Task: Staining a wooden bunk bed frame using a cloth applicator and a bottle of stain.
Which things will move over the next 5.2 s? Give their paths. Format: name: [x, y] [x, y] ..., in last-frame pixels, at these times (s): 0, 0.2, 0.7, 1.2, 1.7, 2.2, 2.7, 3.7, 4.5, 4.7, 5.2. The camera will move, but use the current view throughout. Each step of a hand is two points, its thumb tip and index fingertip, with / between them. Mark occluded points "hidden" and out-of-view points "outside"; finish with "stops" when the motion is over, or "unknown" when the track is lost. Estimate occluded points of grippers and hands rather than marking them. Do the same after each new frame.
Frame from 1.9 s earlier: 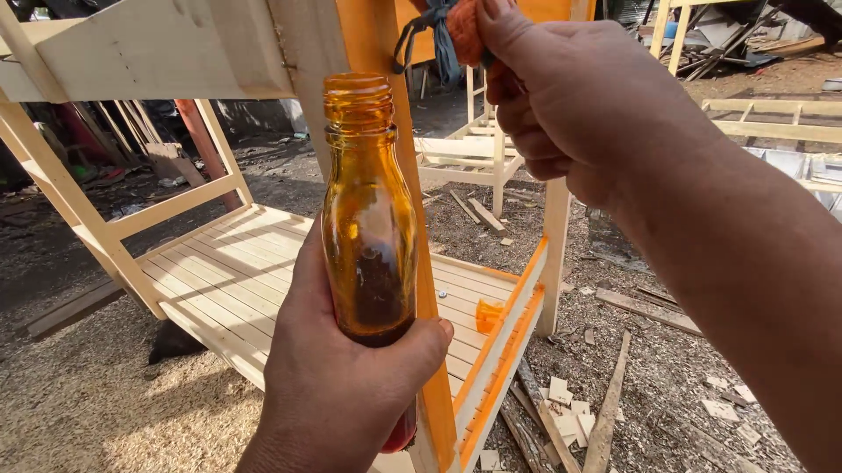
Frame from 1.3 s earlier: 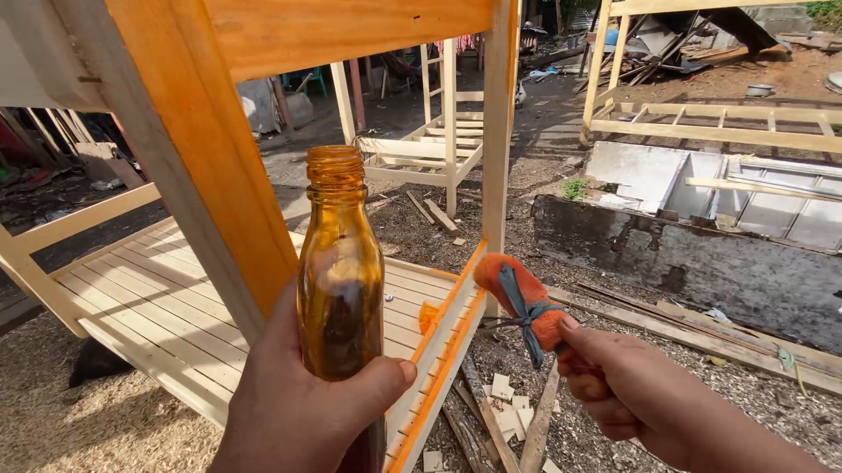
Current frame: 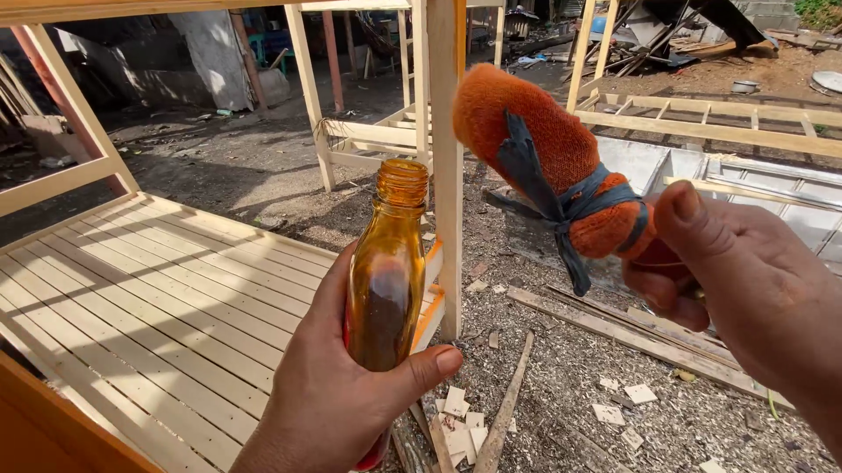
amber glass stain bottle: [384, 302] [357, 261] [342, 216] [407, 189] [433, 188] [427, 186] [383, 162] [404, 133] [399, 94] [402, 99] [403, 101]
orange cloth applicator with blue tie: [553, 164] [491, 124] [426, 144] [454, 130] [485, 113] [497, 131] [490, 140] [500, 77] outside outside outside
left hand: [455, 350]/[374, 245] [416, 297]/[338, 217] [390, 243]/[307, 190] [448, 208]/[373, 164] [461, 218]/[395, 163] [453, 216]/[405, 153] [382, 190]/[386, 122] [417, 162]/[382, 106] [419, 117]/[380, 89] [420, 123]/[378, 95] [422, 124]/[374, 98]
right hand: [676, 214]/[657, 267] [572, 166]/[548, 211] [481, 133]/[480, 172] [492, 120]/[505, 145] [520, 94]/[519, 109] [517, 107]/[524, 107] [517, 127]/[531, 129] [528, 71]/[550, 76] outside outside outside

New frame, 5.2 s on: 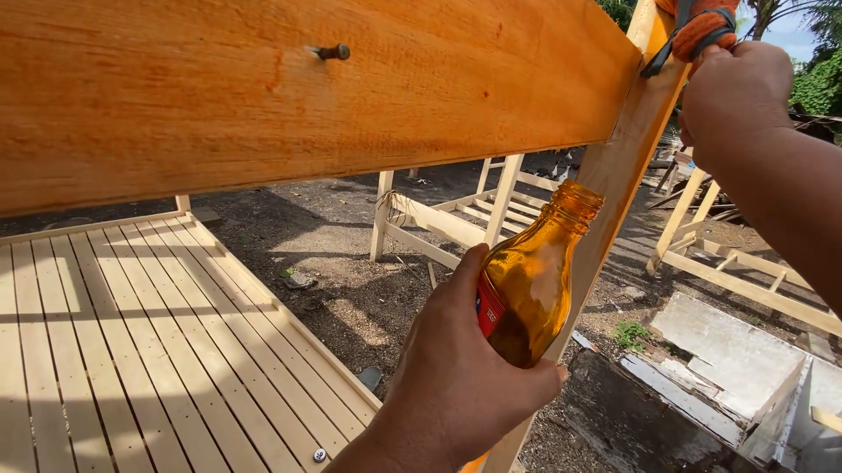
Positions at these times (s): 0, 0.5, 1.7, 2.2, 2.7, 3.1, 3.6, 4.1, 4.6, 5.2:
amber glass stain bottle: [526, 296] [544, 302] [573, 244] [547, 231] [554, 233] [561, 236] [534, 254] [543, 253] [565, 247] [564, 254]
orange cloth applicator with blue tie: [697, 24] [692, 3] outside outside [681, 35] outside [584, 263] [684, 49] [656, 129] [708, 30]
left hand: [561, 378]/[470, 257] [583, 384]/[488, 258] [575, 264]/[520, 201] [559, 244]/[507, 185] unknown
right hand: [711, 88]/[697, 102] outside/[734, 28] outside outside/[711, 2] [698, 79]/[709, 87] [710, 44]/[720, 54] [601, 292]/[605, 308] [689, 99]/[679, 123] [669, 164]/[668, 186] [736, 75]/[706, 101]

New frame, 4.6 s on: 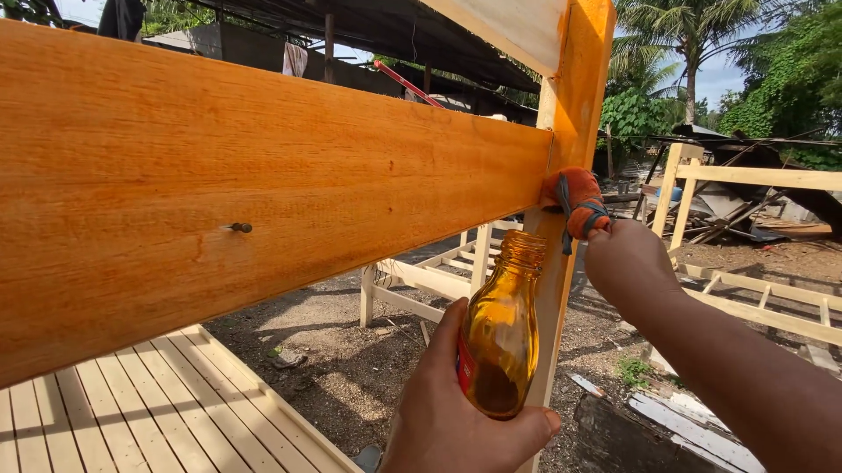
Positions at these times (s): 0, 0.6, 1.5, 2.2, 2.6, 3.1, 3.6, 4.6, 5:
amber glass stain bottle: [499, 342] [499, 348] [480, 343] [474, 335] [503, 326] [489, 324] [478, 334] [475, 339] [464, 334]
orange cloth applicator with blue tie: [579, 204] [593, 131] [554, 200] [584, 196] [593, 93] [561, 215] [539, 296] [529, 235] [526, 224]
left hand: [540, 409]/[461, 309] [541, 409]/[452, 311] [515, 406]/[454, 307] [513, 397]/[447, 298] [545, 380]/[469, 291] [533, 389]/[469, 293] [523, 397]/[452, 305] [515, 399]/[444, 300] [507, 395]/[432, 297]
right hand: [595, 235]/[601, 252] [623, 166]/[606, 186] [570, 221]/[552, 253] [597, 221]/[572, 257] [599, 132]/[582, 173] [564, 251]/[553, 283] [546, 318]/[543, 347] [534, 249]/[530, 275] [533, 242]/[532, 252]

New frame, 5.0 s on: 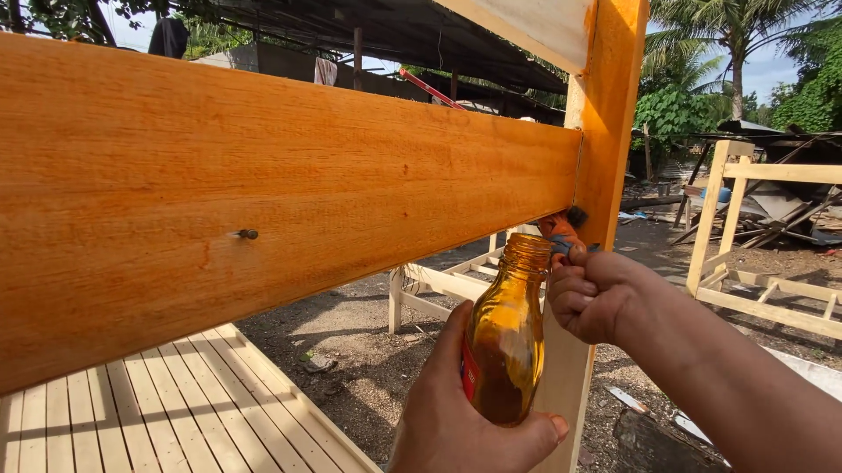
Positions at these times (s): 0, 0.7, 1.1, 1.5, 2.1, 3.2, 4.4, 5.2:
amber glass stain bottle: [503, 347] [522, 354] [511, 360] [509, 372] [489, 403] [456, 374] [486, 378] [442, 390]
orange cloth applicator with blue tie: [563, 234] [605, 251] [588, 374] [594, 347] [645, 322] [651, 403] [633, 329] [557, 249]
left hand: [550, 412]/[468, 308] [570, 421]/[494, 314] [563, 431]/[488, 319] [553, 445]/[475, 332] outside/[450, 351] [449, 423]/[478, 319] [519, 448]/[446, 350] [471, 459]/[407, 370]
right hand: [571, 251]/[570, 262] [621, 282]/[609, 315] [604, 392]/[597, 420] [621, 375]/[614, 397] [723, 371]/[766, 373] [720, 458]/[739, 465] [671, 357]/[664, 410] [575, 260]/[581, 286]

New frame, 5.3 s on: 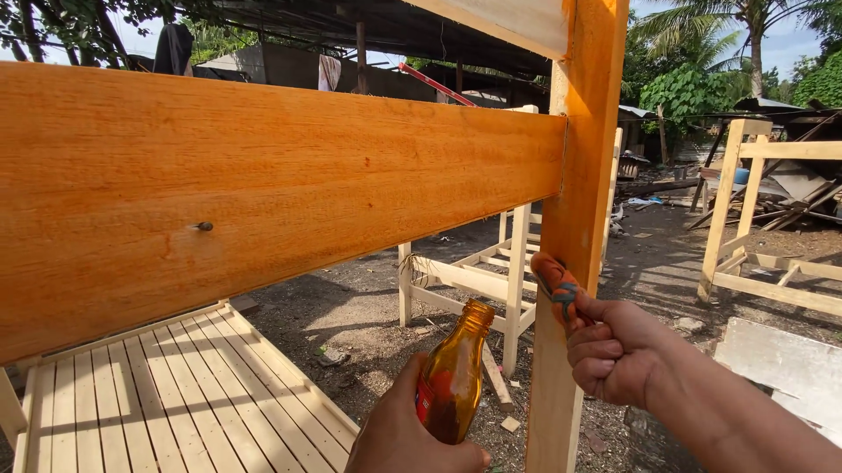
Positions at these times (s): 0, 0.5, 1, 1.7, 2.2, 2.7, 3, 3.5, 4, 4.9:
amber glass stain bottle: [451, 384] [468, 382] [469, 386] [478, 389] [488, 391] [483, 394] [484, 402] [514, 451] outside [446, 433]
orange cloth applicator with blue tie: [560, 289] [611, 215] [585, 313] [623, 221] [612, 308] [589, 417] [604, 320] [599, 451] [598, 383] [563, 341]
left hand: [477, 452]/[412, 362] [494, 449]/[430, 359] [502, 454]/[442, 361] [508, 463]/[441, 362] [514, 458]/[449, 361] [510, 458]/[445, 364] outside/[443, 374] outside/[463, 404] outside/[491, 433] outside/[421, 379]
right hand: [581, 293]/[584, 320] [631, 237]/[632, 270] [603, 317]/[607, 343] [656, 241]/[656, 277] [638, 327]/[644, 359] [608, 429]/[609, 455] [625, 349]/[634, 380] [614, 468]/outside [614, 416]/[638, 456] [577, 375]/[590, 414]

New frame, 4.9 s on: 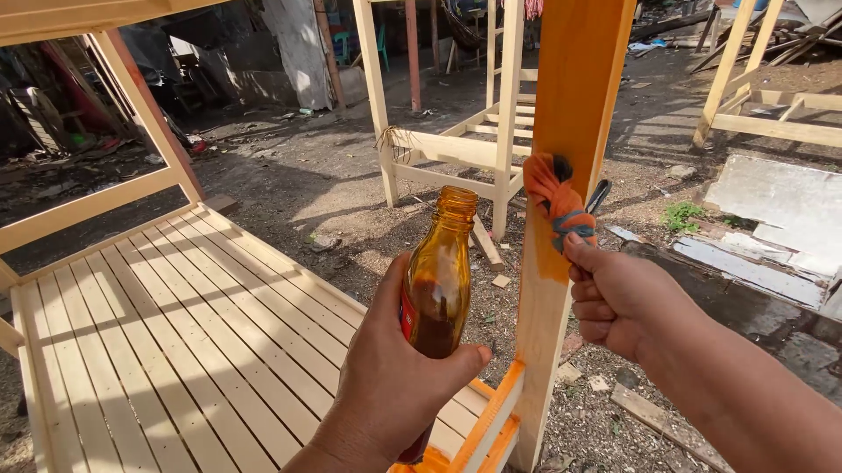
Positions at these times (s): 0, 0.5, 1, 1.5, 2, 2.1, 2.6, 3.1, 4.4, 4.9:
amber glass stain bottle: [434, 309] [423, 300] [429, 300] [448, 300] [509, 312] [537, 312] [636, 335] [613, 351] [645, 298] [579, 339]
orange cloth applicator with blue tie: [559, 204] [573, 193] [548, 283] [577, 296] [636, 282] [661, 233] [752, 237] [741, 265] [719, 192] [633, 270]
left hand: [487, 354]/[404, 260] [472, 343]/[397, 251] [473, 344]/[401, 252] [489, 354]/[416, 257] [561, 369]/[474, 269] [597, 364]/[499, 266] [703, 401]/[577, 282] [641, 418]/[578, 278] [754, 326]/[630, 255] [671, 337]/[569, 291]
right hand: [574, 238]/[586, 274] [587, 220]/[591, 248] [559, 294]/[560, 317] [592, 329]/[603, 361] [664, 316]/[683, 360] [707, 282]/[720, 336] outside [834, 258]/outside [805, 249]/[781, 290] [674, 307]/[680, 330]

